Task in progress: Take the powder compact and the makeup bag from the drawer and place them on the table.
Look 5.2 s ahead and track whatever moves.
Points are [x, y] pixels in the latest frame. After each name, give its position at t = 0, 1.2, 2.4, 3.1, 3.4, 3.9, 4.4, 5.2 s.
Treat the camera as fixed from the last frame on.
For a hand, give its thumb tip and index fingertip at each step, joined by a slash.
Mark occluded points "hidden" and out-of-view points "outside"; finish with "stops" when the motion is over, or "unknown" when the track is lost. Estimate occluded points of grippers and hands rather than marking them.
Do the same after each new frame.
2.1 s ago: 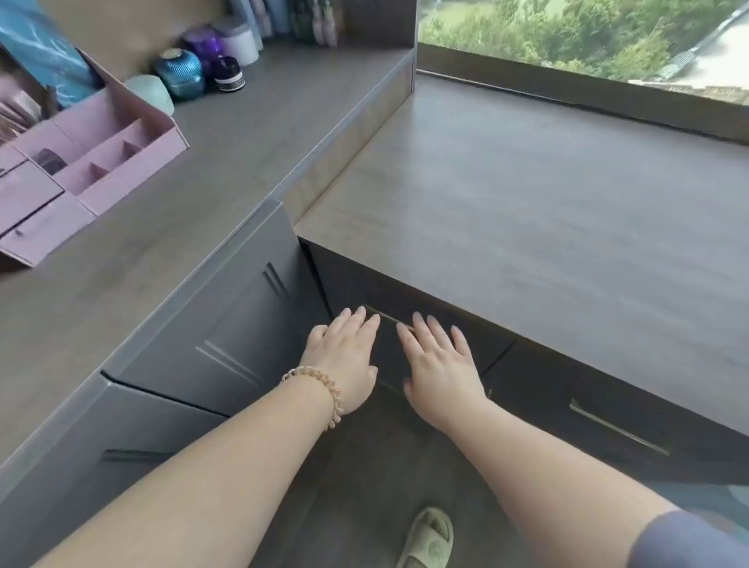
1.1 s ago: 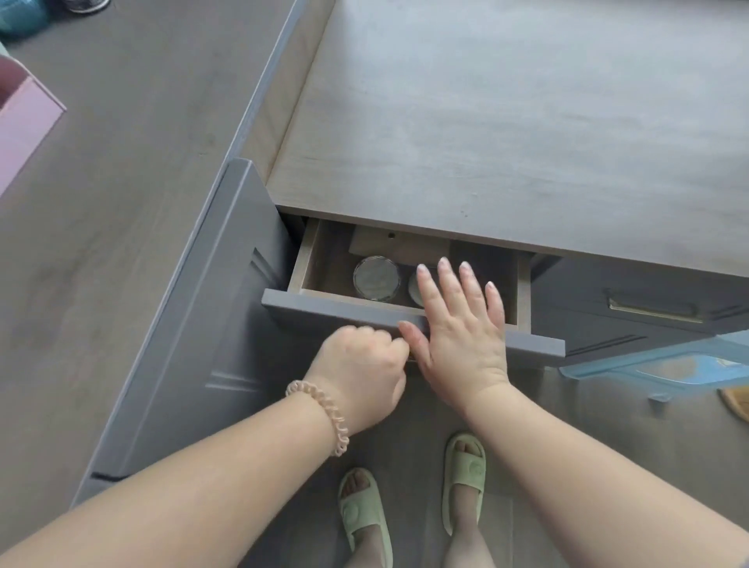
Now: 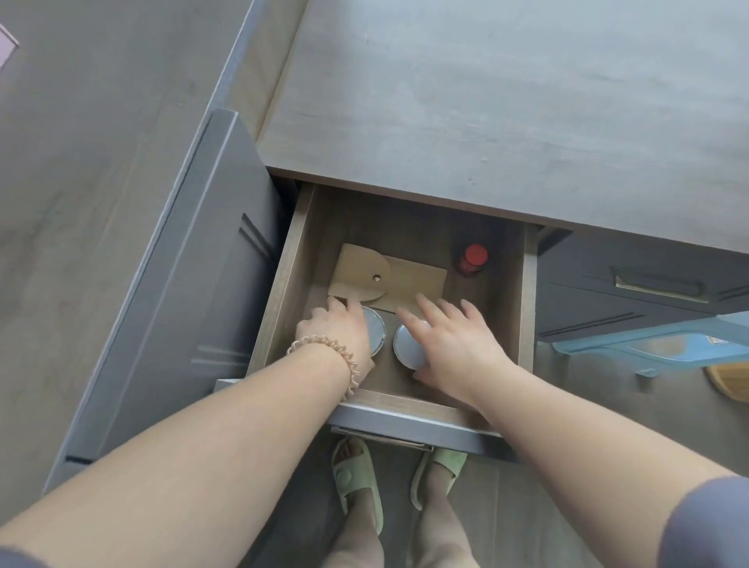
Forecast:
marbled round compact: [365, 330] outside outside stops
smooth silver round compact: [411, 347] outside outside stops
beige makeup pouch: [389, 281] [389, 281] [389, 281] [389, 281] [389, 281] [393, 284] outside outside
left hand: [373, 364]/[350, 301] outside/[739, 91] outside [411, 269]/[394, 235] [373, 305]/[348, 267] [379, 305]/[350, 271] [652, 171]/[606, 73] outside
right hand: [416, 369]/[401, 305] outside outside [444, 249]/[427, 211] [402, 285]/[392, 247] [413, 291]/[393, 262] [710, 176]/[714, 117] outside

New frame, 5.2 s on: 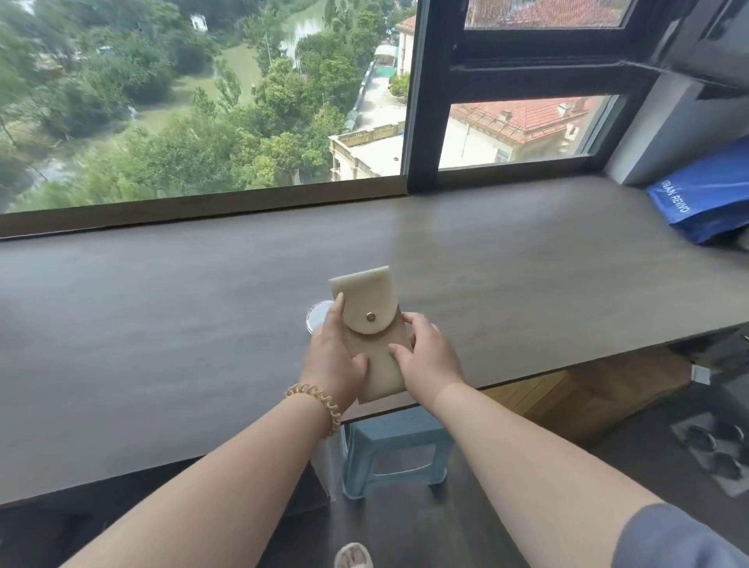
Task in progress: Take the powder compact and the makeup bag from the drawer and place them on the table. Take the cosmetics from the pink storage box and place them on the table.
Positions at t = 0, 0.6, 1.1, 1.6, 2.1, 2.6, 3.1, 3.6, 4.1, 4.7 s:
beige makeup pouch: [370, 331] [419, 311] [425, 306] stops
left hand: [362, 353]/[342, 292] [414, 316]/[402, 286] [306, 318]/[271, 270] outside unknown
right hand: [392, 341]/[399, 314] [440, 307]/[441, 294] [333, 311]/[313, 276] outside unknown

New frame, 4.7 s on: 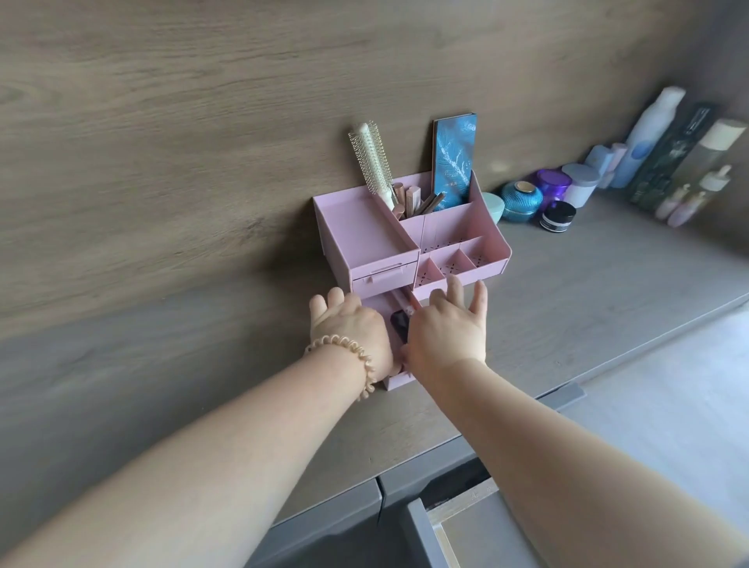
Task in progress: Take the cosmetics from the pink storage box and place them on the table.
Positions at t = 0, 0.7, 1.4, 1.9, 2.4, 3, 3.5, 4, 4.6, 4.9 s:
peach lip gloss tube: [417, 317] [471, 280] outside hidden hidden hidden hidden hidden hidden hidden
black and silver lipstick: [400, 324] [487, 277] outside hidden hidden hidden hidden hidden hidden hidden
left hand: [403, 341]/[372, 335] [463, 292]/[471, 265] outside unknown
right hand: [414, 331]/[413, 315] [479, 297]/[485, 310] outside unknown

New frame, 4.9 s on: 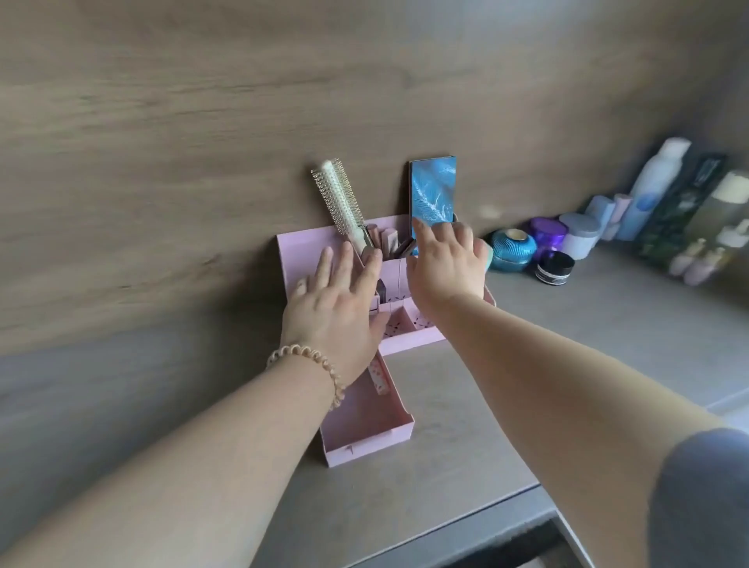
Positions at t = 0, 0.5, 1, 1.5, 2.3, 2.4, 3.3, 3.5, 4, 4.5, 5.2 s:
pair of dark makeup pencils: [405, 248] [384, 240] [421, 239] [594, 533] hidden hidden hidden hidden hidden hidden hidden
left hand: [388, 305]/[373, 244] [384, 307]/[376, 248] [396, 320]/[369, 242] [529, 510]/[498, 554] unknown
right hand: [420, 252]/[419, 223] [391, 227]/[391, 226] [450, 209]/[450, 199] [733, 479]/[731, 449] unknown

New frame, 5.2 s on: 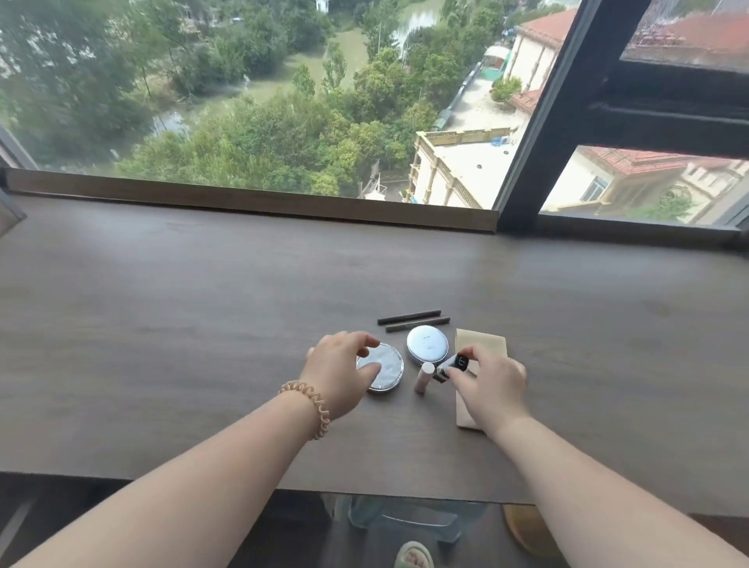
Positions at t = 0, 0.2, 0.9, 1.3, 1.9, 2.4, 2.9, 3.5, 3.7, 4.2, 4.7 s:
black and silver lipstick: [451, 368] [452, 329] [388, 309] [391, 325] [418, 304] [402, 310] [375, 330] [366, 373] [389, 391] [405, 414] [409, 417]
black lipstick cap: hidden hidden hidden hidden [334, 328] [359, 316] [333, 329] [332, 371] [351, 383] [375, 407] [385, 415]
left hand: [377, 356]/[379, 337] [406, 336]/[406, 302] [409, 308]/[396, 305] [405, 293]/[390, 322] [350, 324]/[349, 307] [417, 312]/[398, 309] [377, 332]/[376, 325] [373, 378]/[370, 367] [359, 395]/[365, 374] [381, 417]/[383, 398] [375, 398]/[374, 369]
right hand: [449, 364]/[457, 356] [447, 316]/[460, 309] [370, 336]/[376, 316] [373, 325]/[387, 343] [401, 316]/[419, 299] [394, 325]/[394, 321] [356, 352]/[354, 323] [348, 386]/[353, 376] [376, 407]/[381, 398] [397, 428]/[403, 401] [431, 379]/[418, 352]

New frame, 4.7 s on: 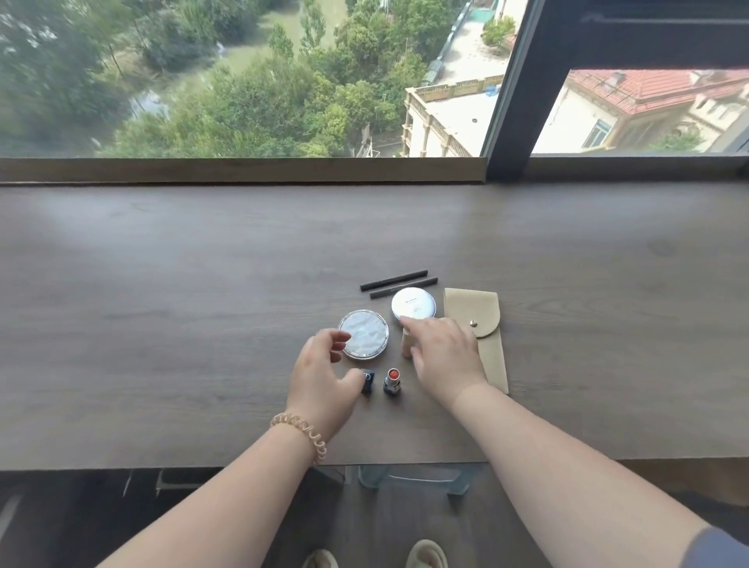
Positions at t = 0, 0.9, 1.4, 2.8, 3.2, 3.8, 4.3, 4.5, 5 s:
peach lip gloss tube: [407, 343] [417, 277] [404, 279] [395, 282] [393, 282] [390, 292] [359, 315] [342, 328] [338, 383]
lip gloss applicator cap: hidden hidden hidden hidden [429, 282] [434, 293] [437, 304] [432, 331] [415, 382]
left hand: [355, 368]/[352, 338] [413, 254]/[404, 292] [396, 233]/[391, 288] [390, 251]/[388, 292] [389, 273]/[388, 298] [403, 284]/[391, 309] [368, 321]/[364, 325] [354, 343]/[349, 342] [346, 383]/[345, 382]
right hand: [416, 343]/[400, 316] [446, 229]/[405, 286] [417, 237]/[411, 284] [401, 262]/[405, 286] [414, 282]/[412, 277] [419, 286]/[419, 280] [438, 305]/[438, 302] [429, 332]/[429, 331] [410, 383]/[415, 379]

